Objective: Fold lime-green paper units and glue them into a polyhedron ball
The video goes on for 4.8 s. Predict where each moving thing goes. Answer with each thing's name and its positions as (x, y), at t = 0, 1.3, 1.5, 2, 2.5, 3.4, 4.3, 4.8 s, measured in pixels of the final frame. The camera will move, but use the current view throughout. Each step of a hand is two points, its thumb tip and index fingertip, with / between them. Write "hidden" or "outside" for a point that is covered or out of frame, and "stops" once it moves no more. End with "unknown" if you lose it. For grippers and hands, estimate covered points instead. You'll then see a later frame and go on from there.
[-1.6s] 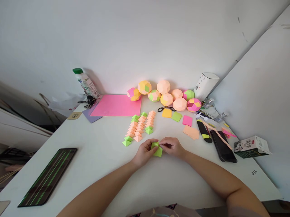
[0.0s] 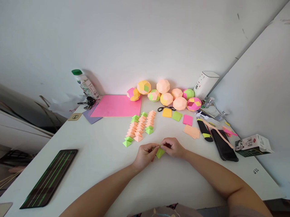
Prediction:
lime-green origami paper: (160, 153) (158, 142) (158, 144) (159, 147) stops
left hand: (159, 147)/(161, 149) (155, 142)/(155, 145) (158, 145)/(153, 152) (160, 147)/(157, 141) (160, 149)/(155, 142) (159, 148)/(158, 143) stops
right hand: (161, 147)/(163, 149) (162, 146)/(164, 146) (162, 144)/(163, 145) (162, 146)/(163, 148) (162, 147)/(162, 151) (162, 145)/(160, 142) (161, 146)/(160, 144) (161, 147)/(160, 146)

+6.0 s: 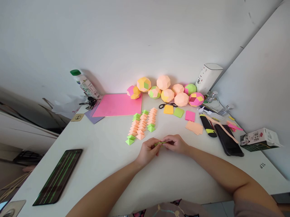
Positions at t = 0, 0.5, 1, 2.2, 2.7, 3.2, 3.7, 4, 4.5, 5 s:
left hand: (162, 144)/(164, 145) (161, 144)/(164, 144) (162, 145)/(163, 146) (156, 138)/(156, 151) (158, 138)/(159, 147) (157, 138)/(158, 146) (160, 140)/(158, 146) (158, 138)/(159, 147) (158, 139)/(158, 149) (160, 140)/(158, 149)
right hand: (163, 144)/(162, 144) (163, 144)/(163, 145) (164, 145)/(164, 146) (166, 139)/(165, 141) (164, 145)/(161, 143) (163, 149)/(160, 142) (164, 148)/(161, 141) (162, 150)/(160, 143) (163, 148)/(159, 144) (164, 148)/(159, 147)

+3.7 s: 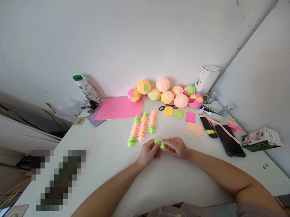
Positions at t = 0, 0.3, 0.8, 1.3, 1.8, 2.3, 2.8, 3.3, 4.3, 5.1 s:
left hand: (160, 142)/(159, 148) (158, 139)/(159, 149) (159, 141)/(158, 150) (160, 142)/(159, 150) (162, 142)/(162, 148) (161, 143)/(165, 147) (163, 149)/(166, 147) (164, 148)/(165, 147) (160, 142)/(160, 149) (161, 143)/(159, 149)
right hand: (164, 149)/(161, 143) (163, 152)/(160, 145) (164, 150)/(159, 146) (164, 150)/(160, 148) (166, 148)/(161, 150) (163, 144)/(163, 147) (162, 144)/(164, 145) (164, 143)/(165, 144) (162, 146)/(165, 145) (163, 146)/(166, 147)

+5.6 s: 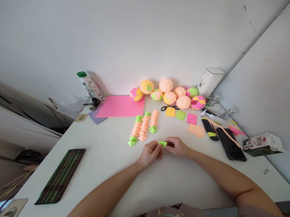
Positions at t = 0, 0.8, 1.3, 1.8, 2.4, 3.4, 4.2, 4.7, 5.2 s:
left hand: (163, 144)/(161, 150) (164, 145)/(163, 149) (163, 144)/(163, 149) (160, 142)/(160, 146) (161, 143)/(161, 146) (158, 146)/(164, 144) (162, 142)/(164, 141) (163, 147)/(164, 141) (163, 149)/(166, 141)

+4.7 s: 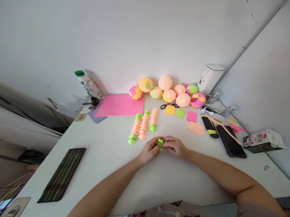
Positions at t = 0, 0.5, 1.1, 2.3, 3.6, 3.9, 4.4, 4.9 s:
left hand: (163, 145)/(164, 139) (162, 147)/(166, 139) (162, 145)/(163, 136) (162, 150)/(164, 138) (161, 140)/(159, 142) (159, 139)/(161, 139) (162, 142)/(163, 140) (163, 144)/(164, 142)

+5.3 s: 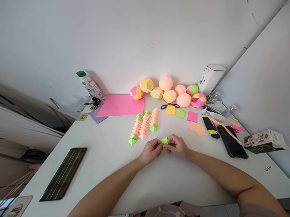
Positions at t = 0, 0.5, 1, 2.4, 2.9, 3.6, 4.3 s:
left hand: (164, 144)/(162, 149) (164, 145)/(163, 150) (165, 146)/(164, 149) (164, 147)/(161, 149) (162, 145)/(159, 147) (163, 141)/(160, 143) (163, 141)/(160, 144)

